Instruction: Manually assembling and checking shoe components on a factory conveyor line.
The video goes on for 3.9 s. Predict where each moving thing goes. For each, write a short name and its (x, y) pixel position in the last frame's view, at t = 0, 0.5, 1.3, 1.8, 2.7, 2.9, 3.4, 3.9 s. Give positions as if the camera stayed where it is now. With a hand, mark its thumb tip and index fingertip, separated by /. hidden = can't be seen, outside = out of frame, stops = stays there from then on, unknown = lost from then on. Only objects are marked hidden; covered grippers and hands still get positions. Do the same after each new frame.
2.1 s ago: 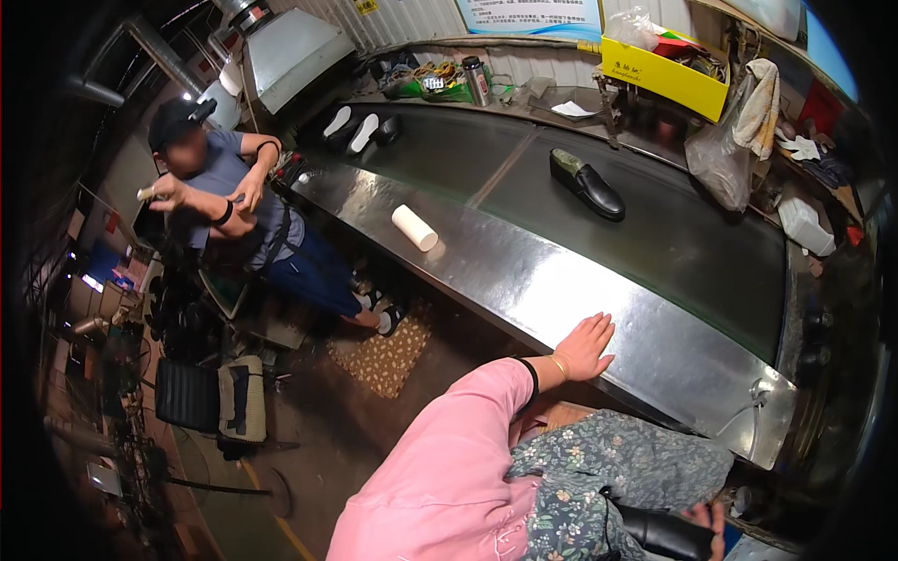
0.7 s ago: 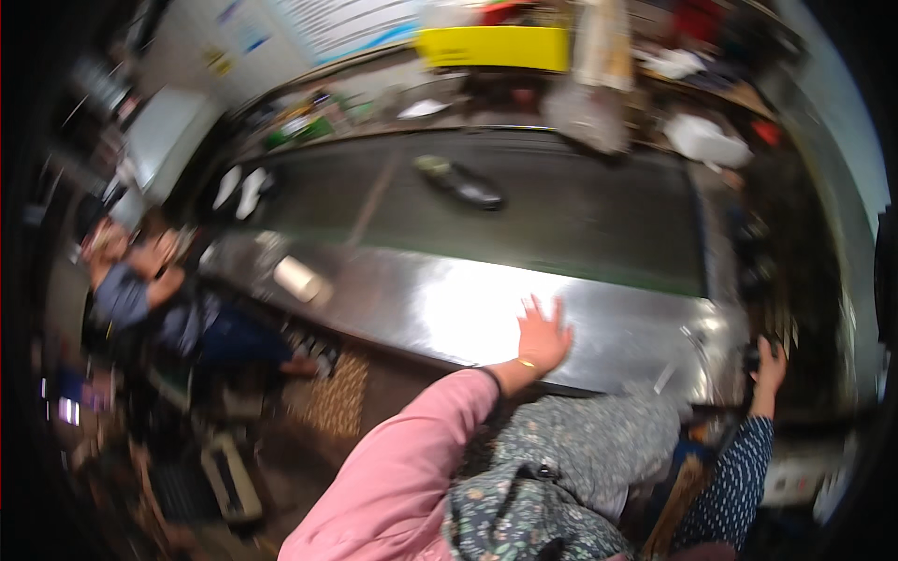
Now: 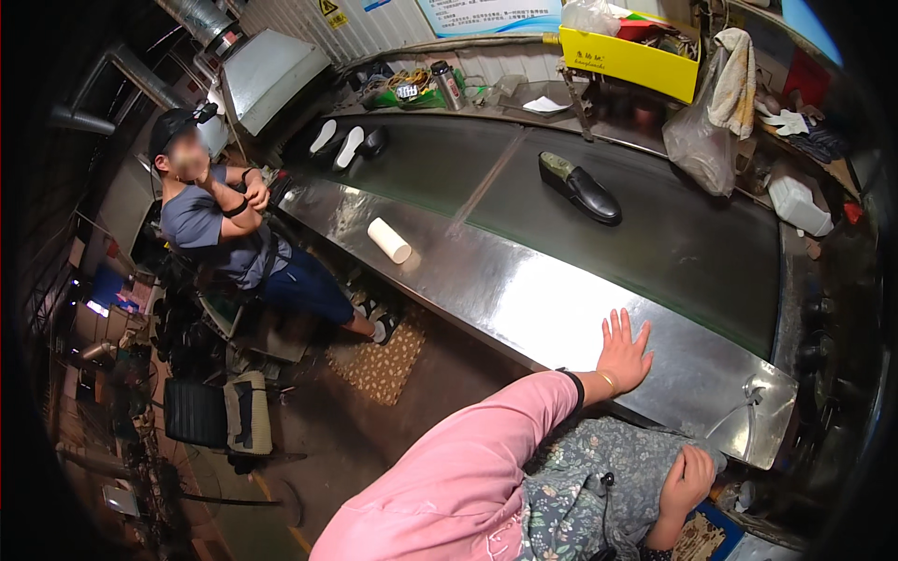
white cylindrical roll: (389, 240) (389, 240) (389, 240) (424, 239) (626, 445) (635, 440) (632, 43) (676, 46)
black leather shoe on a last: (579, 188) (579, 188) (579, 188) (579, 188) (579, 188) (579, 188) (579, 188) (619, 199)
left hand: (650, 354)/(645, 322) (652, 355)/(647, 321) (594, 313)/(593, 280) (436, 248)/(411, 245) (598, 459)/(631, 430) (608, 441)/(631, 428) (605, 36)/(627, 52) (643, 252)/(636, 220)
right hand: (684, 459)/(688, 452) (689, 455)/(693, 449) (688, 454)/(692, 448) (692, 454)/(697, 449) (655, 458)/(678, 422) (670, 454)/(699, 417) (673, 447)/(676, 441) (672, 448)/(675, 440)

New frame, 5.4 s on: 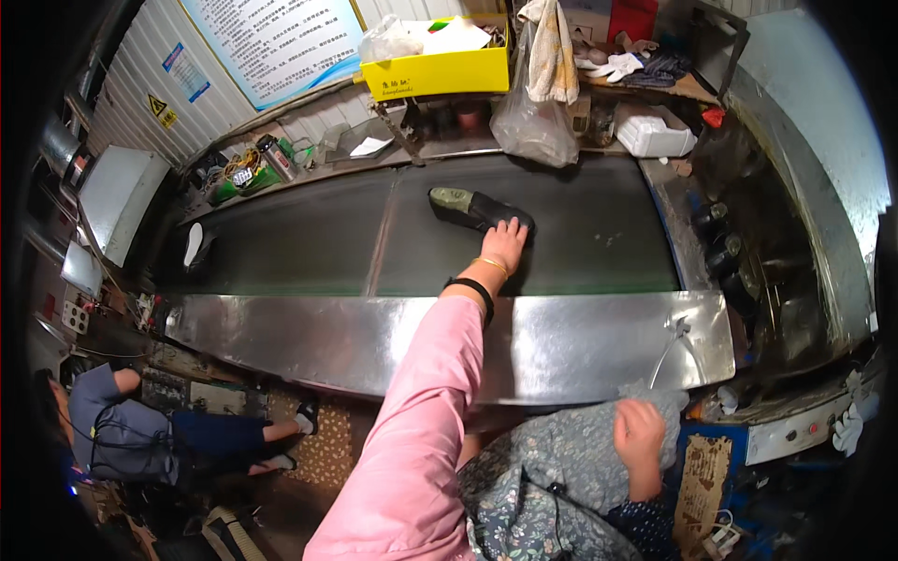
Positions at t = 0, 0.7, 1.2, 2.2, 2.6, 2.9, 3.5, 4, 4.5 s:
black leather shoe on a last: (481, 213) (496, 217) (639, 406) (631, 491) (642, 484) (631, 475) (623, 480) (624, 478) (619, 464)
left hand: (521, 257)/(532, 229) (519, 231)/(511, 208) (554, 431)/(567, 392) (676, 406)/(675, 422) (658, 451)/(680, 406) (652, 449)/(670, 399) (653, 451)/(664, 423) (643, 416)/(657, 412) (606, 461)/(603, 434)
right hand: (626, 416)/(627, 408) (622, 412)/(622, 404) (716, 396)/(719, 374) (656, 470)/(675, 459) (676, 440)/(685, 435) (661, 431)/(674, 419) (657, 463)/(642, 457) (628, 482)/(650, 456) (613, 475)/(654, 458)

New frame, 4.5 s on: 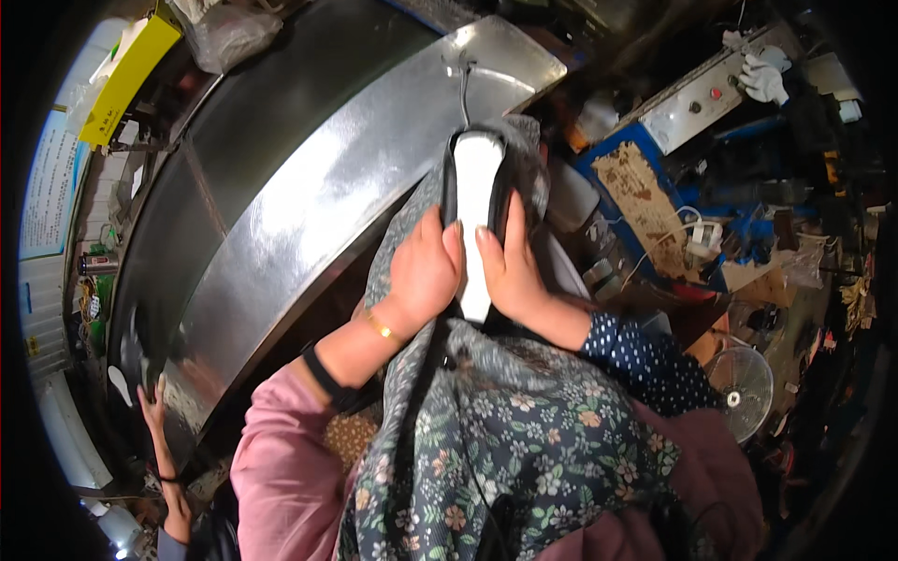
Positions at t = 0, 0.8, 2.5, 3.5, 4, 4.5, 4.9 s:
black leather shoe on a last: (476, 222) (478, 255) (538, 248) (522, 130) (576, 45) (558, 31) (544, 20)
left hand: (455, 229)/(435, 207) (501, 153)/(512, 140) (204, 325)/(194, 349) (266, 230)/(239, 218) (334, 166)/(306, 160) (318, 174)/(290, 173) unknown
right hand: (479, 236)/(512, 189) (510, 148)/(492, 148) (581, 200)/(574, 167) (621, 154)/(580, 144) (569, 28)/(590, 22) (519, 33)/(522, 22) (479, 154)/(471, 146)

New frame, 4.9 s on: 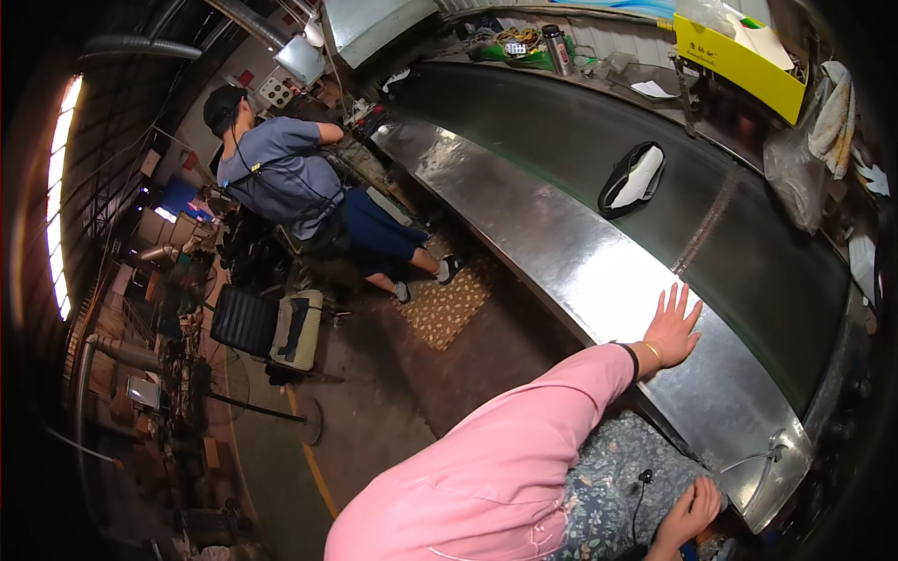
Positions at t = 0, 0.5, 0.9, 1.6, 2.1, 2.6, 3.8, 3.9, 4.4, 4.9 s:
black leather shoe on a last: (801, 512) (814, 494) stops
black leather shoe on a last: (633, 180) (633, 180) (662, 184) (659, 522) outside (633, 539) (633, 556) outside outside outside
right hand: (702, 491)/(709, 482) (696, 489)/(703, 482) (702, 483)/(708, 478) (711, 525)/(728, 515) (692, 539)/(710, 534) (710, 528)/(730, 512) (694, 530)/(700, 519) (664, 555)/(673, 542) (637, 536)/(636, 536) (629, 537)/(652, 532)

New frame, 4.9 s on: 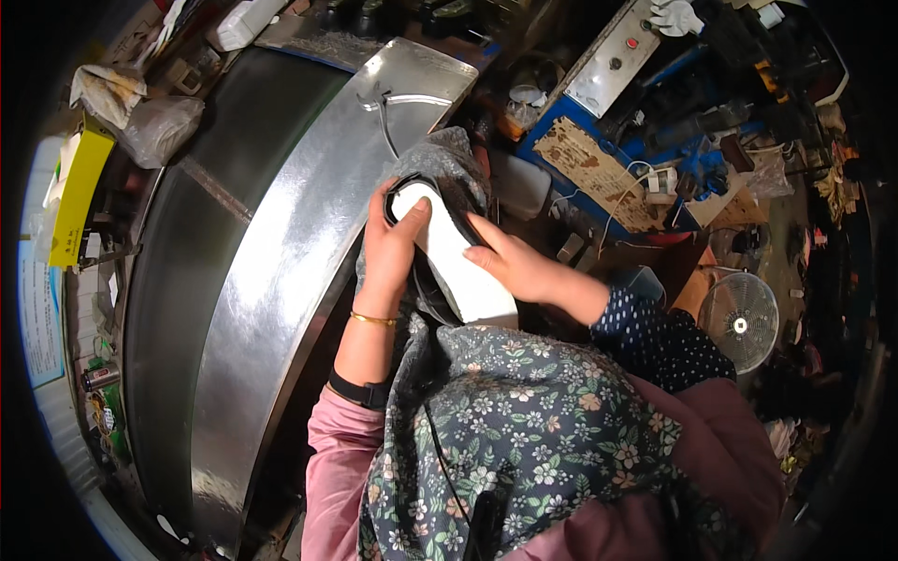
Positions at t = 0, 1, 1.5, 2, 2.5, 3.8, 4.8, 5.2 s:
black leather shoe on a last: (449, 255) (450, 219) (461, 199) (476, 225) (556, 286) (398, 31) (389, 16) (389, 16)
black leather shoe on a last: hidden hidden (180, 373) (180, 373) (180, 373) (180, 373) (185, 350) (215, 338)
left hand: (418, 200)/(408, 181) (379, 178)/(406, 158) (425, 155)/(432, 141) (458, 182)/(457, 147) (542, 294)/(561, 254) (260, 319)/(233, 326) (193, 305)/(171, 306) (172, 314)/(174, 331)
right hand: (470, 252)/(468, 220) (468, 222)/(466, 179) (438, 131)/(411, 137) (471, 154)/(444, 142) (601, 267)/(569, 263) (398, 48)/(398, 22) (544, 244)/(541, 235) (524, 253)/(521, 242)

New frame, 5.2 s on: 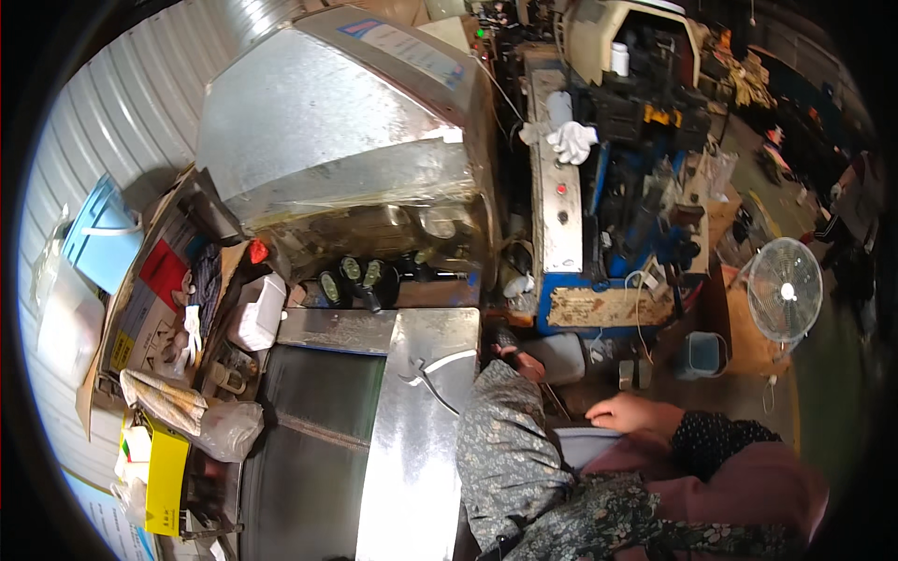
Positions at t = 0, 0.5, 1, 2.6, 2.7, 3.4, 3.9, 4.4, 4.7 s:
black leather shoe on a last: outside (431, 556) (536, 477) (544, 473) (543, 473) (523, 475) (533, 473) (537, 475) (547, 473)
left hand: outside (378, 483)/(362, 486) (476, 447)/(444, 428) (519, 455)/(487, 441) (517, 455)/(486, 442) (469, 468)/(471, 455) (518, 499)/(514, 504) (467, 424)/(498, 410) (510, 423)/(509, 410)
right hand: (595, 424)/(588, 417) (526, 408)/(513, 399) (476, 457)/(469, 436) (537, 432)/(530, 442) (534, 449)/(530, 447) (539, 472)/(526, 436) (548, 476)/(538, 436) (557, 470)/(539, 431) (509, 412)/(487, 418)

